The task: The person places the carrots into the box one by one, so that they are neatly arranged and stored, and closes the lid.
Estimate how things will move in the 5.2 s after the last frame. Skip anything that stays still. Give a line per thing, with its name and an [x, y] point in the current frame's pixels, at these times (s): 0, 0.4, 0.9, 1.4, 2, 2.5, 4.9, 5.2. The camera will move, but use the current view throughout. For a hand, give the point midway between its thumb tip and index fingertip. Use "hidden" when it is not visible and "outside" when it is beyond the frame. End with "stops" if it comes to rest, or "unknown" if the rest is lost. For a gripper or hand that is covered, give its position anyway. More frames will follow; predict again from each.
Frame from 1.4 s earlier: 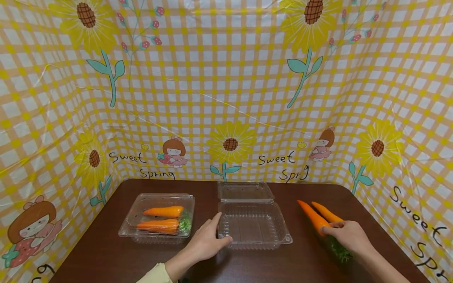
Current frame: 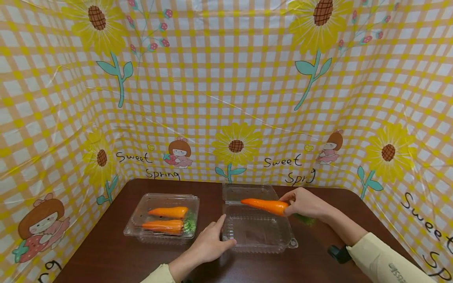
dark orange carrot with green leaves: [269, 206] [257, 213] [252, 218] stops
light orange carrot with green leaves: [341, 224] [341, 224] [341, 224] [341, 224] [341, 224] [341, 224] hidden [326, 215]
right hand: [291, 209] [281, 211] [275, 213] [275, 214] [275, 216] [297, 208] unknown

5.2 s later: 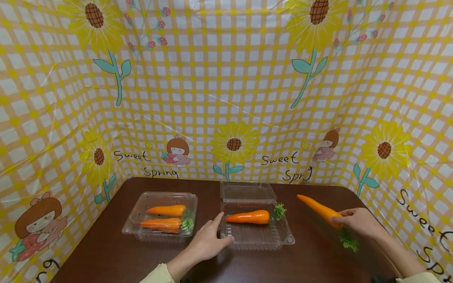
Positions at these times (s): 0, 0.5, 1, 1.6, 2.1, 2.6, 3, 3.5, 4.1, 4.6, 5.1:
light orange carrot with green leaves: [323, 211] [307, 203] [291, 204] [266, 210] [253, 218] [251, 228] stops
left hand: [241, 222] [241, 222] [241, 222] [241, 222] [241, 222] [241, 222] [241, 222] [241, 211] [236, 195] stops
right hand: [343, 216] [329, 208] [311, 207] [287, 211] [275, 217] [274, 225] [274, 227] [279, 211] [287, 195] [285, 198] [284, 198]

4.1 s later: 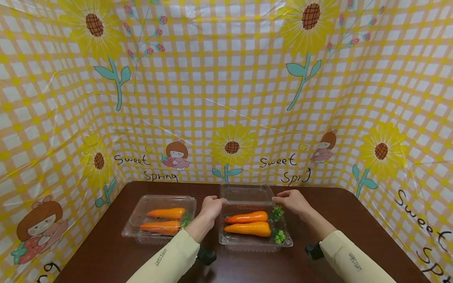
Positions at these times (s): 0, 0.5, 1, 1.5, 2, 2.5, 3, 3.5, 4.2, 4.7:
left hand: [234, 197] [233, 195] [236, 197] [236, 191] [235, 186] [234, 194] [232, 210] [232, 223] [236, 241] [237, 240]
right hand: [286, 196] [283, 200] [282, 200] [285, 194] [289, 189] [291, 193] [293, 208] [295, 220] [302, 240] [300, 241]

